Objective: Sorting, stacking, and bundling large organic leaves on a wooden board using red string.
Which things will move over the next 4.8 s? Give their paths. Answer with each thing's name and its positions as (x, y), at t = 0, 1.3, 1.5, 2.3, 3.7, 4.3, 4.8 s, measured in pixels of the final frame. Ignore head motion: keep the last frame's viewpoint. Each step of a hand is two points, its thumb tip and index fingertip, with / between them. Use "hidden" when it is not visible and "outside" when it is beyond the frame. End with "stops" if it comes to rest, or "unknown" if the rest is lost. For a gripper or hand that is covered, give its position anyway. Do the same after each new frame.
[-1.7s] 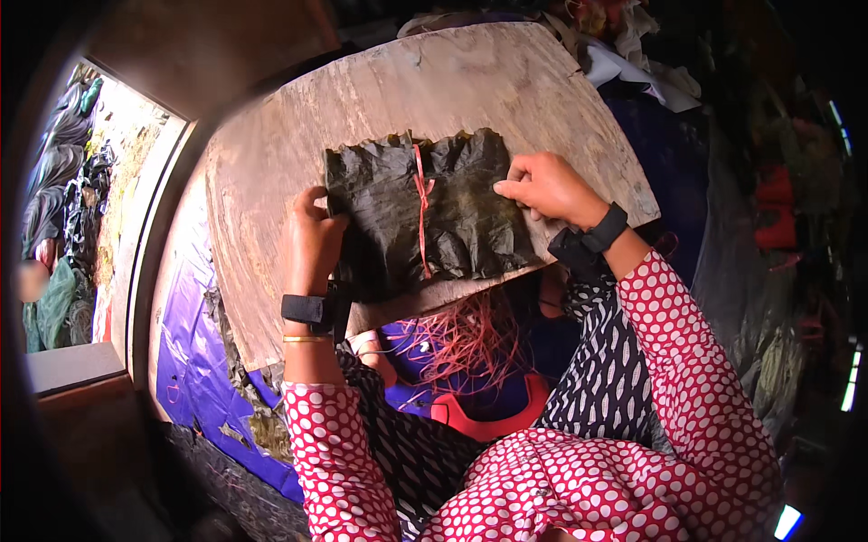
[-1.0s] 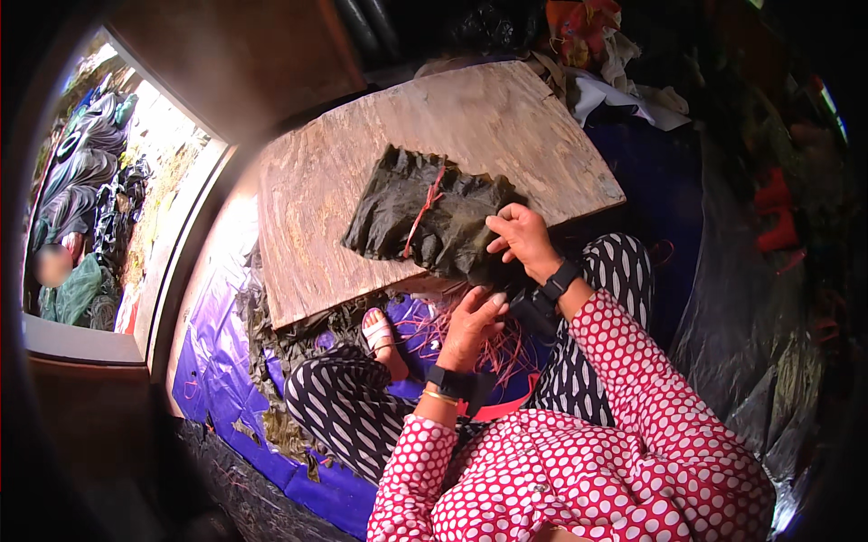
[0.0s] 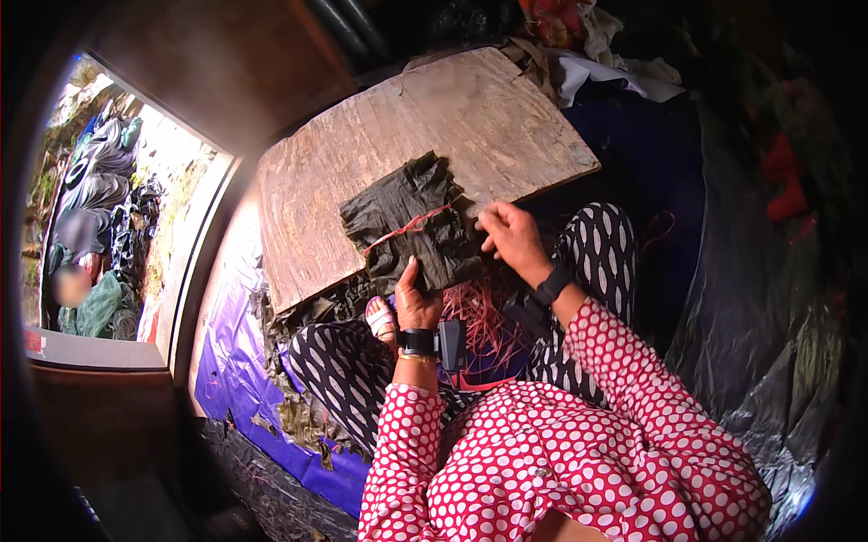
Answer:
leaf bundle tied with red string: (411, 226) (309, 396) (323, 394) hidden (352, 412) (352, 412) hidden
large dark green leaf: hidden hidden hidden hidden (289, 296) (160, 261) (238, 273)
left hand: (412, 258)/(415, 248) (279, 400)/(281, 390) (307, 407)/(309, 396) (87, 260)/(91, 246) (299, 297)/(298, 298) (116, 277)/(121, 274) (157, 284)/(158, 262)
right hand: (480, 216)/(478, 225) (494, 238)/(492, 240) (496, 238)/(496, 239) (476, 246)/(475, 250) (479, 153)/(481, 161) (459, 176)/(460, 181) (460, 190)/(460, 195)

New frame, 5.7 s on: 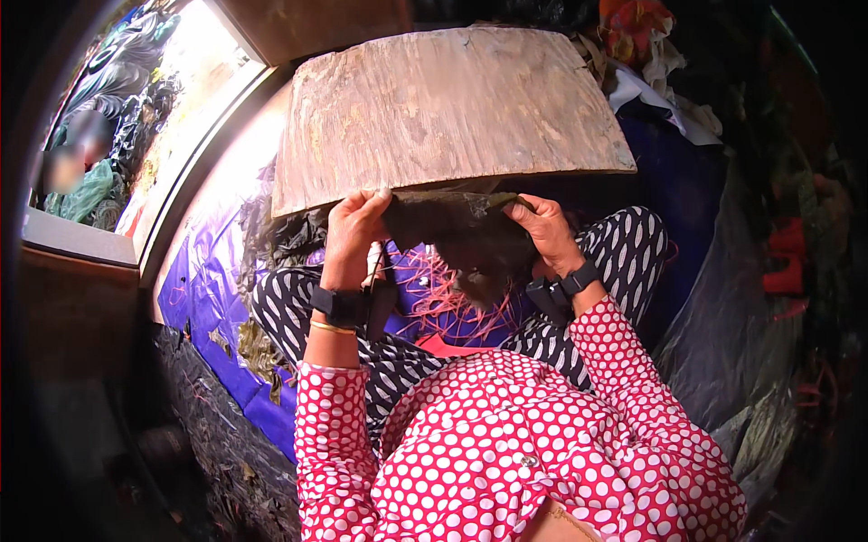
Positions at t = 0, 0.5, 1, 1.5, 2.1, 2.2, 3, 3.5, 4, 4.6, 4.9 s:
large dark green leaf: (464, 233) (500, 197) (519, 144) (480, 181) (473, 197) (481, 189) (450, 110) (324, 42) (486, 57) (454, 119) (444, 121)
left hand: (388, 191)/(389, 202) (401, 169)/(412, 167) (459, 261)/(454, 230) (405, 190)/(365, 130) (438, 212)/(420, 158) (423, 210)/(416, 170) (420, 63)/(422, 31) unknown
right hand: (508, 206)/(496, 205) (549, 163)/(525, 165) (611, 97)/(569, 81) (529, 77)/(494, 91) (474, 90)/(454, 126) (495, 70)/(470, 108) (576, 114)/(557, 59) (463, 200)/(447, 191) (695, 66)/(690, 55) (533, 111)/(533, 94) (534, 96)/(539, 90)

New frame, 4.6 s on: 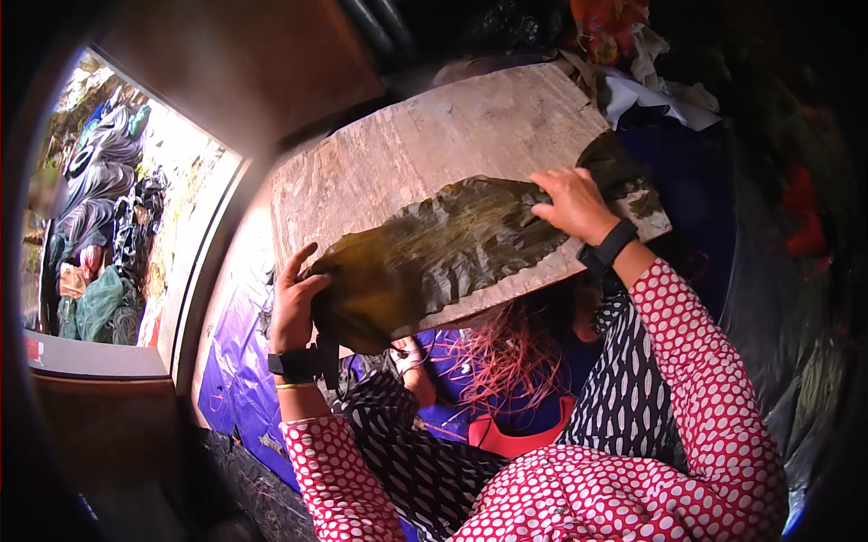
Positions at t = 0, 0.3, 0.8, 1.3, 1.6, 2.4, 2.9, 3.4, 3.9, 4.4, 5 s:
large dark green leaf: (461, 241) (452, 246) (450, 247) (449, 241) (434, 236) (426, 242) (395, 264) (414, 255) (432, 251) (433, 249) (420, 248)
left hand: (328, 279)/(321, 244) (332, 274)/(325, 244) (319, 285)/(315, 255) (343, 280)/(322, 255) (318, 257)/(296, 223) (359, 335)/(348, 330) (270, 315)/(264, 304) (369, 285)/(337, 252) (321, 277)/(295, 266) (300, 297)/(295, 295) (350, 260)/(348, 250)
right hand: (538, 202)/(534, 180) (536, 185)/(538, 174) (546, 166)/(549, 162) (555, 139)/(555, 116) (463, 289)/(451, 272) (468, 271)/(464, 266) (464, 288)/(461, 282) (452, 293)/(447, 283) (482, 202)/(481, 175) (432, 234)/(422, 210) (433, 256)/(420, 225)

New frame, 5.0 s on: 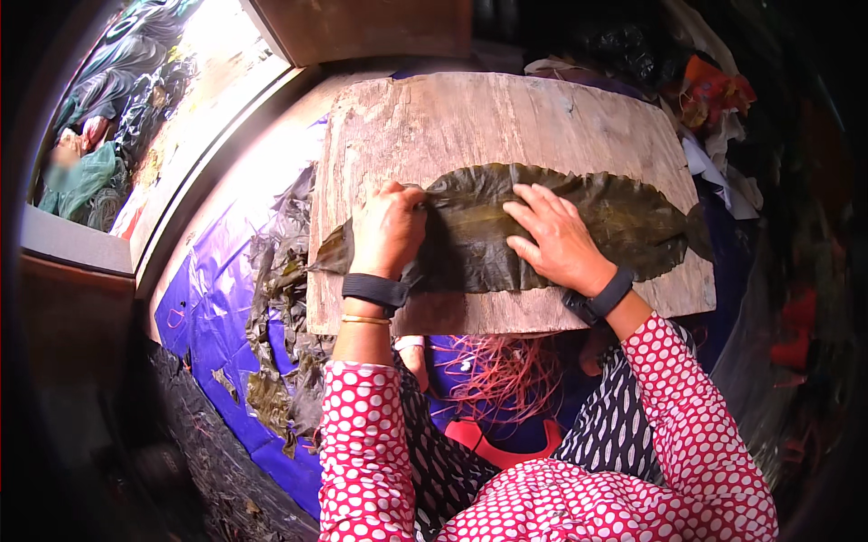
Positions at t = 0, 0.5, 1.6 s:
left hand: (420, 212)/(421, 200) (404, 183)/(394, 174) (407, 180)/(403, 180)
right hand: (515, 240)/(512, 204) (530, 253)/(528, 222) (543, 269)/(541, 244)

